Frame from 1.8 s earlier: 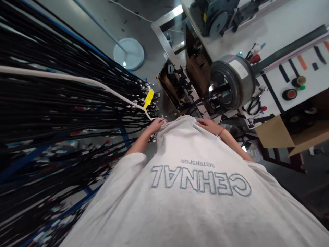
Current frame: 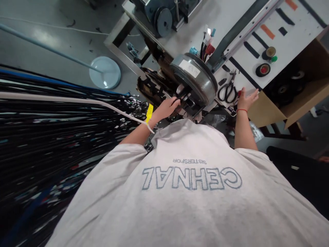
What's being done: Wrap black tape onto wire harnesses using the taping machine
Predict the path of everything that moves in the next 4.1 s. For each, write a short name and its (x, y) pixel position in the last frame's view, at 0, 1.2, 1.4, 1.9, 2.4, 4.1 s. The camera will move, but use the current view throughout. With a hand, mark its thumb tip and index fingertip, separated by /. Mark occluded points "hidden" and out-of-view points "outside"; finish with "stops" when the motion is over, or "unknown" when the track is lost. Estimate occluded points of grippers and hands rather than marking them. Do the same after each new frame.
black wire harness: (181, 100) (183, 104) (178, 110) (183, 103) (180, 109) (182, 103)
left hand: (180, 101)/(179, 106) (146, 135)/(150, 140) (173, 119)/(175, 112) (181, 104)/(182, 108) (176, 109)/(175, 117) (185, 105)/(182, 103)
right hand: (244, 89)/(257, 89) (251, 86)/(260, 85) (250, 85)/(262, 85) (249, 86)/(263, 87) stops

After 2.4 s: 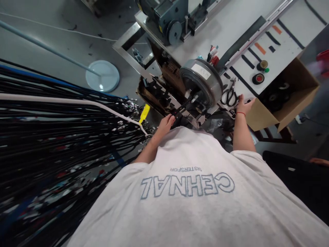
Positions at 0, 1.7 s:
left hand: (174, 115)/(173, 122) (182, 111)/(179, 109)

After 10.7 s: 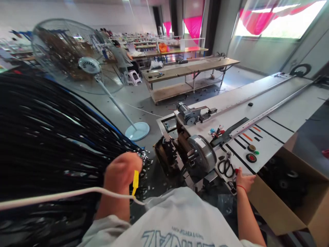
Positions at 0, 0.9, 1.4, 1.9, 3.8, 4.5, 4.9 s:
black wire harness: (187, 167) (188, 169) (185, 166) (185, 166) (185, 166) (179, 172) (180, 173)
left hand: (150, 147)/(152, 156) (186, 167)/(186, 170) (180, 162)/(181, 165) (163, 202)/(165, 207) unknown

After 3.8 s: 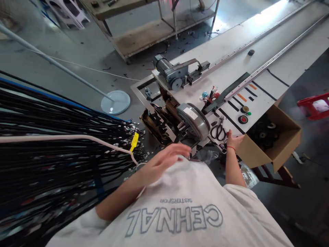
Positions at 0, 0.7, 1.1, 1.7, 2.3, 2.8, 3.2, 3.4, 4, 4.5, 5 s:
black wire harness: (179, 137) (172, 142) (173, 144) (175, 138) (172, 139) (173, 141) (170, 142) (170, 143) (170, 140) stops

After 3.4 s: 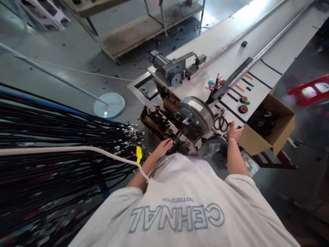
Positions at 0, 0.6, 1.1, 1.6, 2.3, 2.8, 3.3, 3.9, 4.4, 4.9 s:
black wire harness: (176, 138) (175, 136) (178, 134) (176, 134) (170, 139) (176, 133) (176, 134) (172, 138) (178, 135) (180, 130)
left hand: (174, 140)/(175, 144) (172, 140)/(173, 140) (174, 137)/(175, 138) (177, 140)/(176, 142) (164, 146)/(162, 150) (172, 137)/(172, 140) (177, 141)/(174, 143) (169, 144)/(164, 149) (173, 139)/(172, 143) (179, 133)/(179, 135)

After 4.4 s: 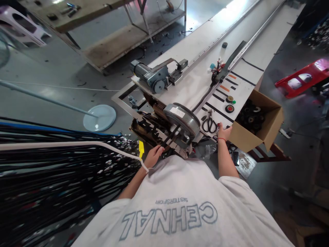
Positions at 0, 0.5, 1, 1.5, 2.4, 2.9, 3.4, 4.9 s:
black-handled scissors: (209, 123) (209, 123) (209, 123) (209, 123) (209, 123) (209, 123) (209, 123) (187, 154)
black wire harness: (167, 143) (168, 137) (169, 133) (174, 131) (167, 139) (168, 136) (170, 133) (161, 125)
left hand: (163, 147)/(163, 151) (168, 140)/(169, 141) (167, 133)/(170, 133) (175, 130)/(174, 136) (166, 143)/(165, 146) (167, 136)/(168, 137) (171, 127)/(172, 133) (163, 125)/(161, 132)
right hand: (221, 123)/(231, 126) (221, 123)/(231, 126) (212, 113)/(215, 112) (192, 112)/(189, 113) (219, 123)/(228, 127) (219, 120)/(231, 119) unknown

